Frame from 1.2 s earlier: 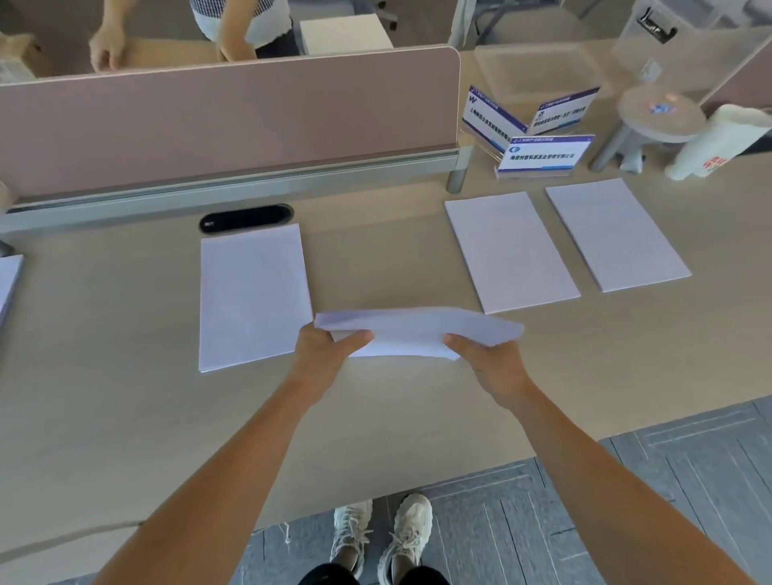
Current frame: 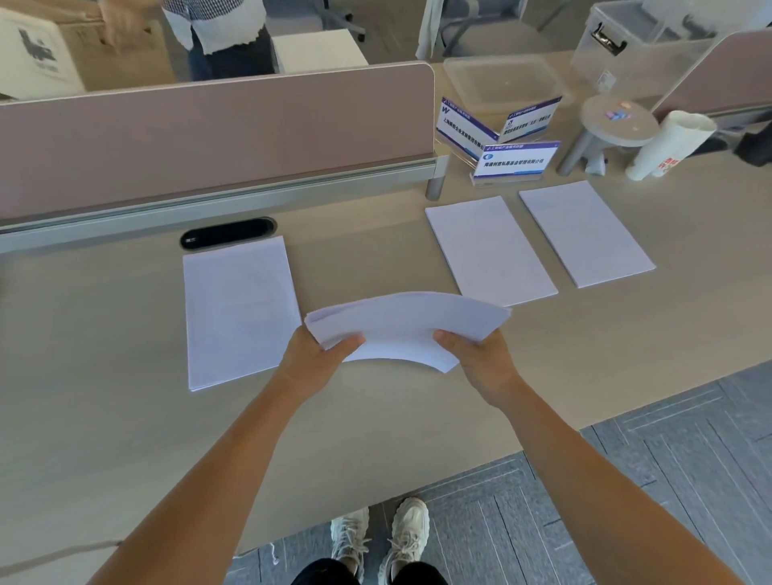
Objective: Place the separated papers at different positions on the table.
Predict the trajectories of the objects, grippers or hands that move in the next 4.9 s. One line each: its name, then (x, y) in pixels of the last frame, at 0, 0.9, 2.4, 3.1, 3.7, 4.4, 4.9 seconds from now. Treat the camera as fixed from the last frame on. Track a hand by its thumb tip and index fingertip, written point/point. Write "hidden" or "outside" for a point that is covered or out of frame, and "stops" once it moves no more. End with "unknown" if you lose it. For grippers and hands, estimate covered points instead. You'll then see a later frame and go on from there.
stack of white paper: (405, 328) (414, 334) (770, 338) outside outside outside (741, 200)
left hand: (359, 337)/(357, 312) (372, 340)/(352, 319) (717, 312)/(719, 299) outside outside outside/(767, 194) (713, 189)/(710, 199)
right hand: (433, 332)/(437, 311) (440, 338)/(444, 326) outside outside outside outside (763, 173)/(750, 183)

